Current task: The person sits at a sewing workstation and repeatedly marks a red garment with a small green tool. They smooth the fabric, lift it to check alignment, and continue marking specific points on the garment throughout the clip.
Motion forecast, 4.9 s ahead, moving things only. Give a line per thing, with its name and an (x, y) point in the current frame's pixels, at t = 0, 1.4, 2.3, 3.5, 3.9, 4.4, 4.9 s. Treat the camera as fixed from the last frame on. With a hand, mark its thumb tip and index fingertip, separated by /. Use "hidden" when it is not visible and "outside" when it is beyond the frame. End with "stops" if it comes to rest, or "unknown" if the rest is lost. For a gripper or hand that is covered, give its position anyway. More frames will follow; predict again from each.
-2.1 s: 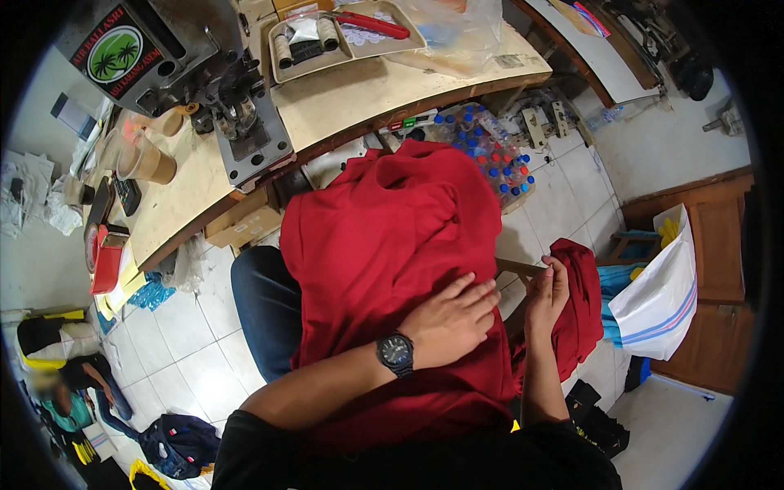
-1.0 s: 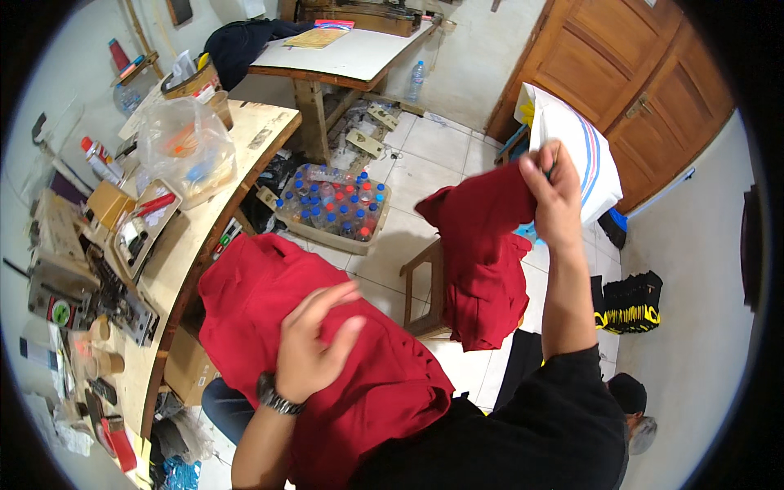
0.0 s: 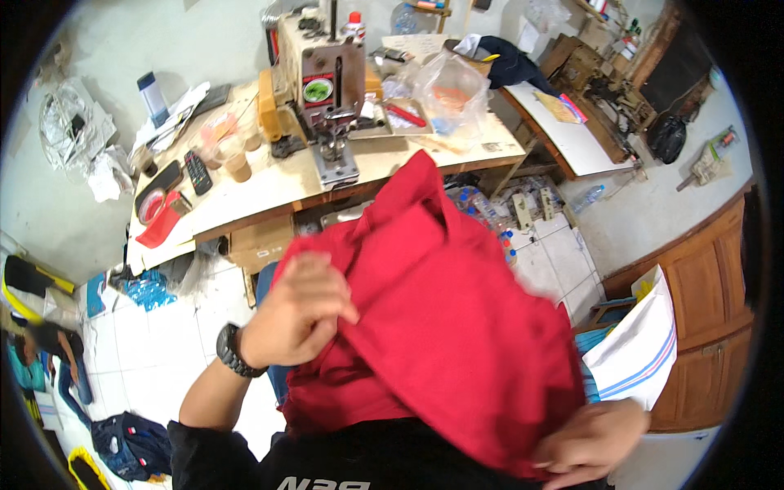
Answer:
red polo shirt: (447, 318) (404, 301) (403, 297) (420, 337) (420, 337) (426, 346) (426, 347)
left hand: (327, 316)/(351, 314) (427, 374)/(435, 340) (436, 350)/(446, 310) (435, 310)/(433, 279) (434, 303)/(426, 263) (426, 307)/(418, 260) (425, 307)/(419, 261)
right hand: (538, 486)/(554, 462) (442, 256)/(434, 238) (446, 257)/(439, 237) (434, 248)/(428, 230) (423, 234)/(426, 222) (443, 283)/(441, 276) (440, 289)/(436, 280)

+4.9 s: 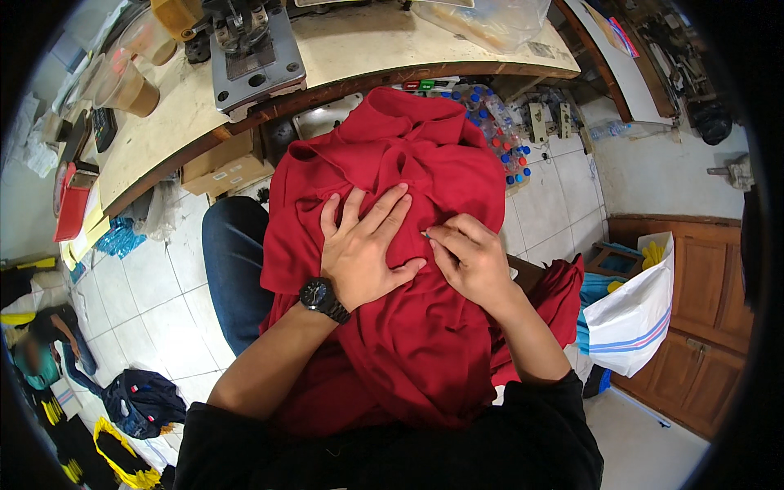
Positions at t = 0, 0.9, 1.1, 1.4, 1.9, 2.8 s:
red polo shirt: (410, 300) (411, 301) (410, 297) (410, 300) (421, 296) (390, 281)
small green pencil: (429, 235) (421, 199) (413, 193) (433, 194) (465, 197) (446, 191)
left hand: (412, 263)/(405, 199) (414, 264)/(406, 203) (415, 263)/(406, 204) (415, 264)/(405, 208) (418, 262)/(422, 213) (394, 210)/(402, 161)
right hand: (435, 243)/(430, 233) (426, 202)/(423, 191) (422, 202)/(421, 193) (418, 205)/(416, 194) (448, 193)/(450, 194) (409, 206)/(451, 191)

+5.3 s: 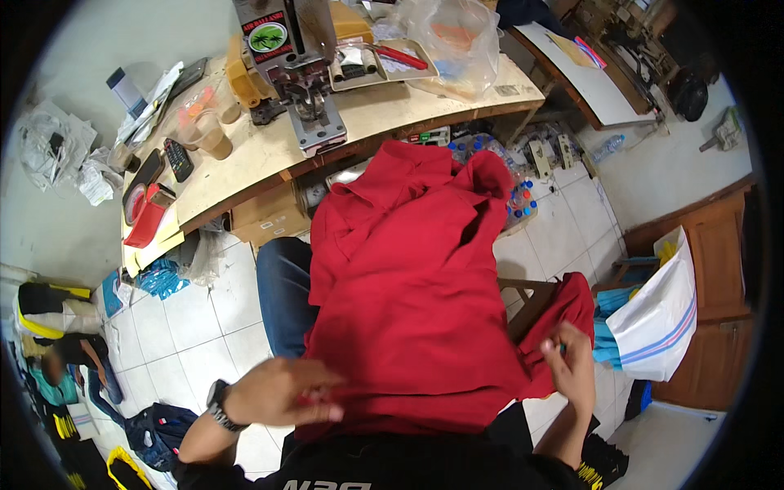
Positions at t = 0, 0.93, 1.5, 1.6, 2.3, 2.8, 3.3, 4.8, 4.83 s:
red polo shirt: (414, 294) (423, 286) (397, 285) (398, 291) (426, 283) (413, 246) (425, 258) (436, 262) (436, 262)
small green pencil: (562, 348) (497, 233) (470, 312) (469, 312) (485, 285) (440, 215) (458, 215) (456, 185) (458, 186)
left hand: (338, 416)/(341, 386) (418, 205)/(431, 174) (421, 193)/(409, 170) (442, 207)/(423, 181) (424, 192)/(420, 149) (433, 322)/(442, 279) (427, 272)/(411, 248) (419, 294)/(426, 262) (421, 292)/(426, 262)
right hand: (541, 345)/(548, 351) (479, 225)/(487, 225) (478, 295)/(476, 288) (475, 300)/(474, 293) (490, 279)/(491, 271) (446, 214)/(448, 207) (447, 225)/(459, 214) (448, 200)/(455, 187) (448, 201)/(456, 187)

